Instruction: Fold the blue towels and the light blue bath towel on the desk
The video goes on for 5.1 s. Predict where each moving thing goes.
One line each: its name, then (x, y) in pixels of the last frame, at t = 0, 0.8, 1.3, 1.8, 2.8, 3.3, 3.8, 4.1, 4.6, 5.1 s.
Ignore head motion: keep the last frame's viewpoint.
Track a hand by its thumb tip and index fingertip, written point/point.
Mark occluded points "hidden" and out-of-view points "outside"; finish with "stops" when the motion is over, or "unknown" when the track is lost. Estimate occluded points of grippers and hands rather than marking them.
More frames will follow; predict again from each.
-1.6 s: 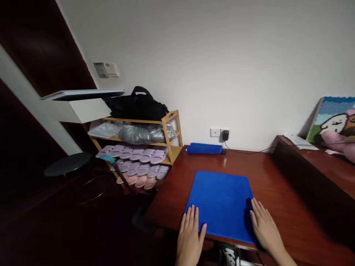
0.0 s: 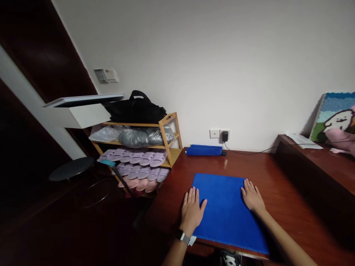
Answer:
left hand: (207, 199)/(200, 187) (203, 182)/(198, 174) (203, 181)/(198, 174) (236, 202)/(232, 190) (227, 203)/(223, 190) (206, 208)/(202, 194) (205, 208)/(201, 193) (235, 214)/(231, 196) (204, 214)/(200, 199) (199, 216)/(194, 199)
right hand: (241, 188)/(245, 180) (242, 187)/(245, 180) (243, 195)/(246, 187) (244, 196)/(246, 187) (246, 207)/(249, 196) unknown

